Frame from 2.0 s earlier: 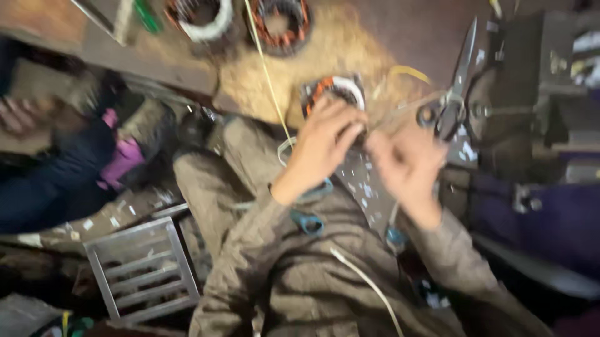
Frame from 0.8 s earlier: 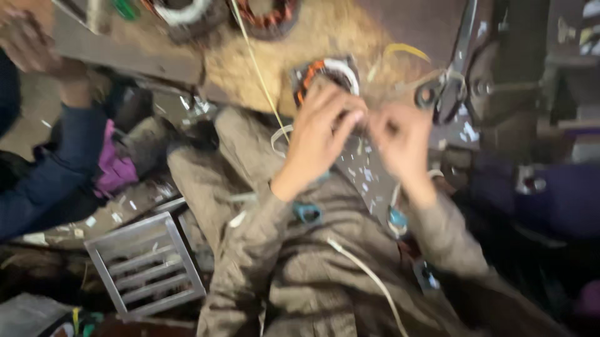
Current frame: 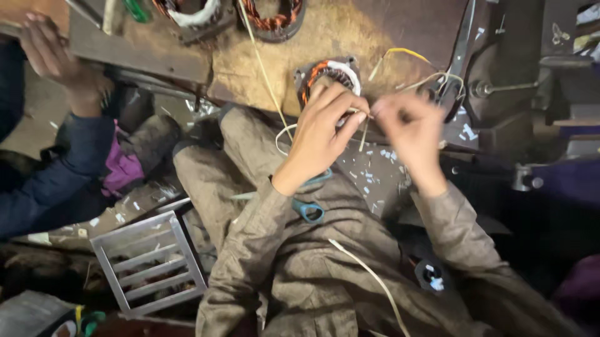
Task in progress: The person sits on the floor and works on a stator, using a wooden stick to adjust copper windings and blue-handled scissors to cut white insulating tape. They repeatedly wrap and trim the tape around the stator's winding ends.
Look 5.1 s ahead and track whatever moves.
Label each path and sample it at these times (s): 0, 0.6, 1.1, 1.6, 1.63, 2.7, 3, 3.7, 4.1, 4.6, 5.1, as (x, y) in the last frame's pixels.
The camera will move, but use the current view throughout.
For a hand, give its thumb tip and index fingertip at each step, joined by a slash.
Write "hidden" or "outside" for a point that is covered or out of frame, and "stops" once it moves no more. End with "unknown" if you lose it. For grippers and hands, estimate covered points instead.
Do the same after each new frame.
white insulated lead wire: (283, 131) (285, 137) (284, 132) (283, 128) (283, 128) (284, 132) (286, 133) (274, 135) (275, 135) (270, 135) (285, 131)
right hand: (378, 121)/(383, 121) (366, 125)/(371, 127) (363, 139)/(368, 134) (376, 116)/(381, 121) (375, 116)/(381, 120) (364, 137)/(369, 135) (369, 132)/(376, 130) (372, 128)/(382, 131) (378, 118)/(381, 114) stops

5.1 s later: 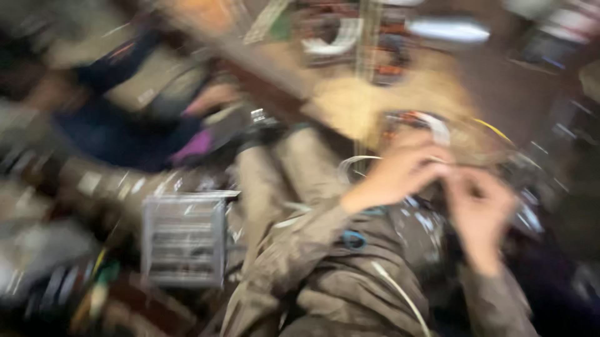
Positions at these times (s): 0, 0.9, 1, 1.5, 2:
white insulated lead wire: (361, 158) (377, 153) (377, 160) stops
left hand: (446, 173)/(447, 167) (450, 173)/(453, 165) (455, 170)/(457, 164) (447, 163)/(451, 152) (450, 163)/(451, 155)
right hand: (453, 179)/(457, 177) (460, 182)/(469, 196) (458, 179)/(468, 189) (458, 184)/(476, 183) (462, 165)/(479, 156)

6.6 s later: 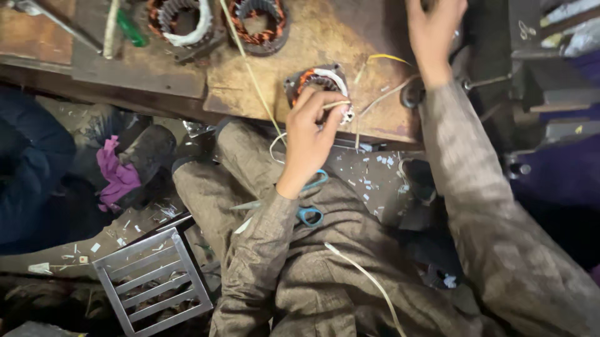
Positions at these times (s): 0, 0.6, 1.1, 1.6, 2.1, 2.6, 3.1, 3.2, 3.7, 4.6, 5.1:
white insulated lead wire: (278, 139) (271, 144) (253, 155) (262, 152) (272, 141) (338, 107) (331, 103) (330, 97) (346, 101) (372, 109) (368, 111)
left hand: (344, 105)/(343, 99) (340, 113)/(339, 106) (330, 125)/(329, 116) (335, 124)/(333, 111) (343, 113)/(339, 102) (346, 111)/(346, 105) (339, 106)/(339, 98) (339, 102)/(338, 90) (359, 117)/(350, 85) (367, 115)/(357, 83) (369, 105)/(369, 83)
right hand: (410, 3)/(421, 2) (373, 172)/(385, 164) (389, 148)/(401, 137) (303, 147)/(308, 132) (326, 161)/(327, 151) (378, 165)/(381, 163) (359, 124)/(365, 113) (336, 159)/(341, 150) (317, 202)/(309, 181) (366, 121)/(365, 116) (366, 122)/(363, 119)

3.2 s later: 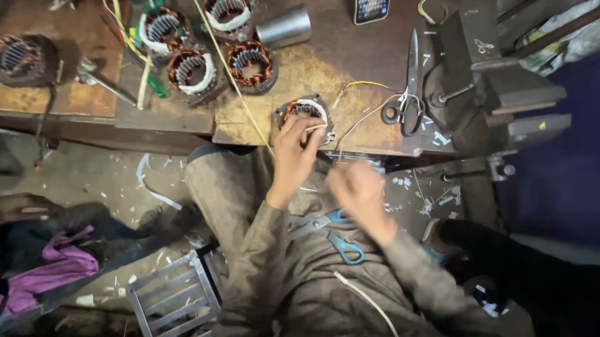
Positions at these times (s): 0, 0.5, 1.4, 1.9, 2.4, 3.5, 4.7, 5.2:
white insulated lead wire: (315, 127) (332, 130) (360, 134) (353, 136) (363, 140) (378, 152) (370, 155) (384, 166)
left hand: (324, 131)/(322, 121) (341, 142)/(332, 116) (348, 140)/(335, 113) (349, 132)/(346, 113) (360, 141)/(359, 124) (350, 156)/(362, 140) (358, 153)/(359, 140) (373, 175)/(374, 165)
right hand: (328, 182)/(333, 174) (319, 225)/(312, 205) (355, 146)/(354, 141) (356, 147)/(354, 144) (364, 150)/(366, 145) (368, 155)/(373, 146) (372, 161)/(376, 153) unknown

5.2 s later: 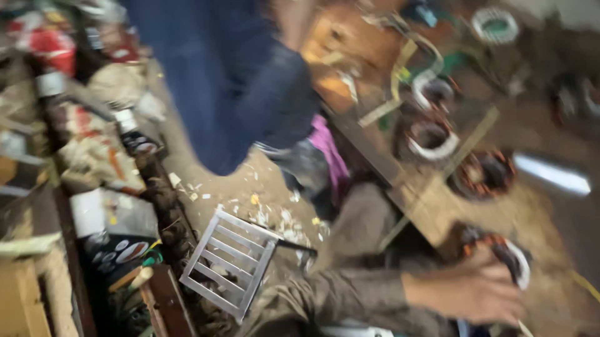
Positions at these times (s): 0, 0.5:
white insulated lead wire: (522, 327) (509, 284)
left hand: (501, 322)/(511, 315) (476, 267)/(482, 259)

